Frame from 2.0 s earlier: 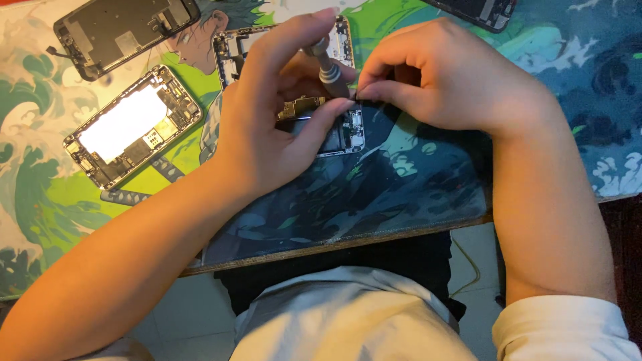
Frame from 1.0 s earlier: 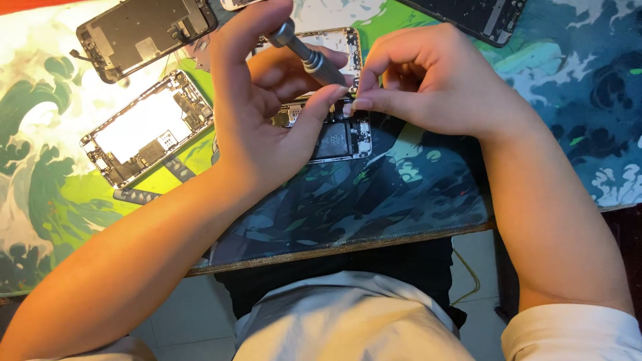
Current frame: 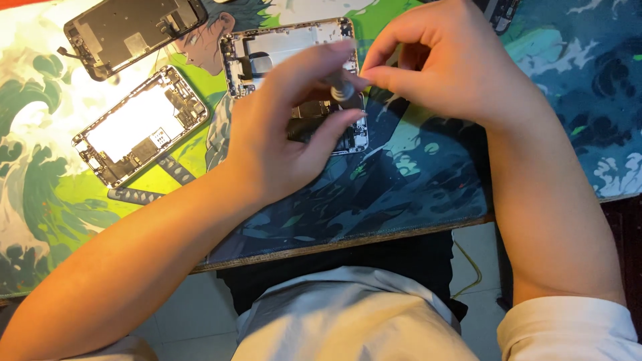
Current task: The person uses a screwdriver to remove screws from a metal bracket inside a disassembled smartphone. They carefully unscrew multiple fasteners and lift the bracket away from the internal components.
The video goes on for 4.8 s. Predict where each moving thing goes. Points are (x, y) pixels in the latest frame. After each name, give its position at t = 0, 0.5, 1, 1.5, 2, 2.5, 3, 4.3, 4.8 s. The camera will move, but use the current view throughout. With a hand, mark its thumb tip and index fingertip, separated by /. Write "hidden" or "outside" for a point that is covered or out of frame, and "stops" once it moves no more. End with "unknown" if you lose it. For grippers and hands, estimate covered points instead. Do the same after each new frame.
silver precision screwdriver: (343, 91) (359, 98) (361, 104) (364, 110) (366, 116) (352, 96) (314, 57) hidden hidden
left hand: (356, 111)/(340, 52) (364, 118)/(365, 62) (338, 123)/(398, 95) (341, 134)/(396, 91) (364, 127)/(384, 90) (358, 112)/(357, 59) (336, 82)/(287, 14) (324, 140)/(393, 92) (335, 122)/(395, 78)
right hand: (361, 75)/(367, 74) (367, 92)/(369, 86) (383, 93)/(370, 97) (389, 91)/(371, 101) (382, 99)/(374, 98) (364, 95)/(364, 89) (353, 110)/(357, 108) (383, 91)/(381, 93) (383, 84)/(389, 94)

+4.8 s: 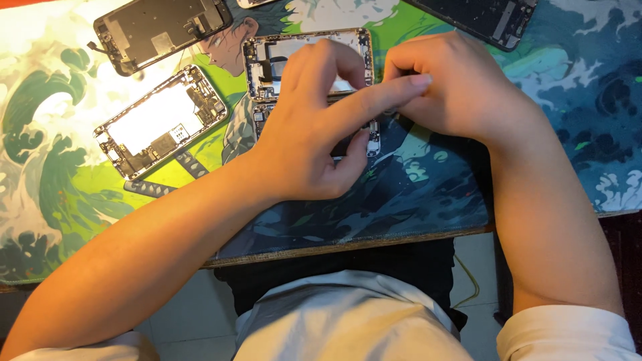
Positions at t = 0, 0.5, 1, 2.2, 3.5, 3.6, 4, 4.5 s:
silver precision screwdriver: hidden (375, 96) (370, 92) (333, 60) hidden hidden hidden (372, 125)
left hand: (351, 124)/(414, 83) (371, 112)/(388, 68) (366, 109)/(378, 55) (350, 86)/(303, 16) (331, 148)/(404, 139) (338, 152)/(403, 145) (375, 140)/(405, 120) (372, 137)/(390, 101)
right hand: (397, 90)/(402, 100) (386, 94)/(400, 94) (380, 99)/(389, 94) (366, 103)/(372, 104) (371, 109)/(389, 111) (392, 107)/(394, 105) (388, 110)/(392, 107) (392, 104)/(397, 109)

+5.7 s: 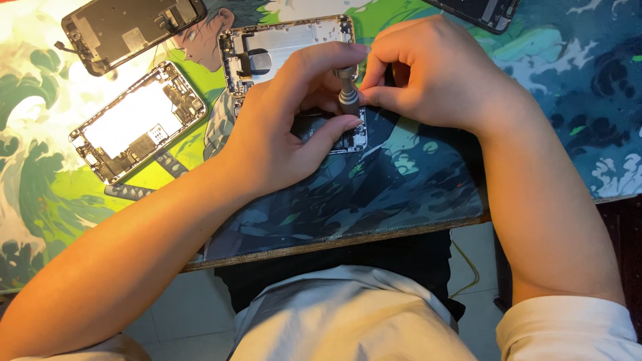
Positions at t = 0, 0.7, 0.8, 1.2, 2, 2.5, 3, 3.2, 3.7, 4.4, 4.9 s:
silver precision screwdriver: (348, 96) (346, 94) (343, 92) (344, 93) (345, 93) (345, 91) (346, 91) (342, 88) (341, 86) (301, 52) (302, 53)
left hand: (354, 116)/(352, 57) (352, 114)/(348, 52) (350, 113)/(344, 50) (352, 114)/(344, 51) (351, 114)/(347, 52) (351, 113)/(347, 50) (353, 114)/(349, 48) (350, 110)/(344, 42) (351, 106)/(342, 43) (323, 76)/(262, 11) (326, 78)/(261, 6)
right hand: (363, 94)/(371, 92) (360, 95)/(369, 93) (361, 96)/(367, 92) (359, 96)/(368, 92) (360, 95)/(370, 93) (359, 96)/(369, 93) (361, 96)/(370, 93) (357, 98)/(365, 92) (356, 96)/(364, 90) (351, 109)/(362, 98) (346, 102)/(359, 96)

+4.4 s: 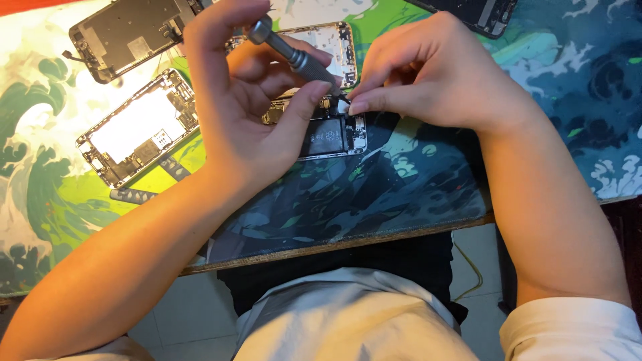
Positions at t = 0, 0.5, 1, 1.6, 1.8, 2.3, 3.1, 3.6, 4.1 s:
silver precision screwdriver: (299, 60) (300, 61) (305, 72) (300, 69) (300, 69) (299, 67) (275, 68) (255, 54) (332, 115)
left hand: (321, 83)/(261, 22) (323, 85)/(260, 18) (323, 93)/(281, 38) (321, 93)/(271, 38) (319, 92)/(274, 36) (315, 86)/(279, 23) (307, 75)/(242, 80) (293, 60)/(193, 17) (346, 141)/(316, 85)
right hand: (349, 114)/(359, 103) (345, 107)/(357, 101) (340, 110)/(347, 109) (334, 110)/(347, 98) (333, 112)/(347, 103) (337, 99)/(343, 94) (358, 49)/(347, 57) (353, 48)/(357, 52) (368, 46)/(369, 54)

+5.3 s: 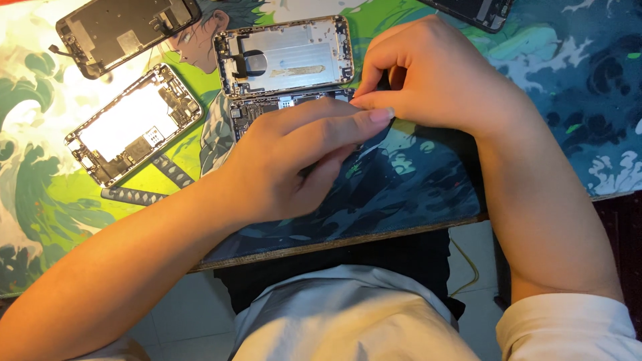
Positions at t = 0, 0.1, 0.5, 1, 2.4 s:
left hand: (344, 136)/(381, 122) (325, 137)/(385, 128) (318, 138)/(391, 122) (345, 133)/(378, 122) (323, 95)/(277, 28)
right hand: (359, 101)/(374, 106) (354, 103)/(370, 107) (361, 101)/(372, 106) (352, 104)/(372, 105) (353, 87)/(355, 85)

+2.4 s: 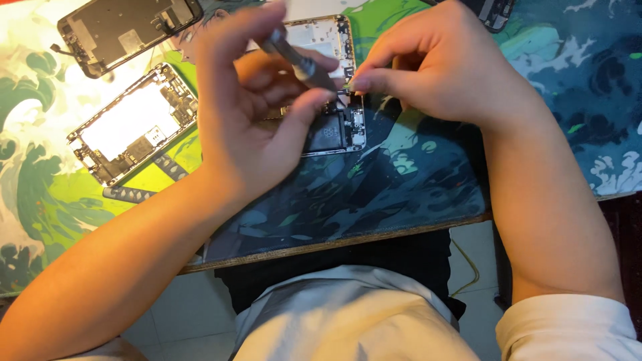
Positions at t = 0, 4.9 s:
silver precision screwdriver: (305, 68) outside
left hand: (326, 95)/(281, 27) (237, 12)/outside

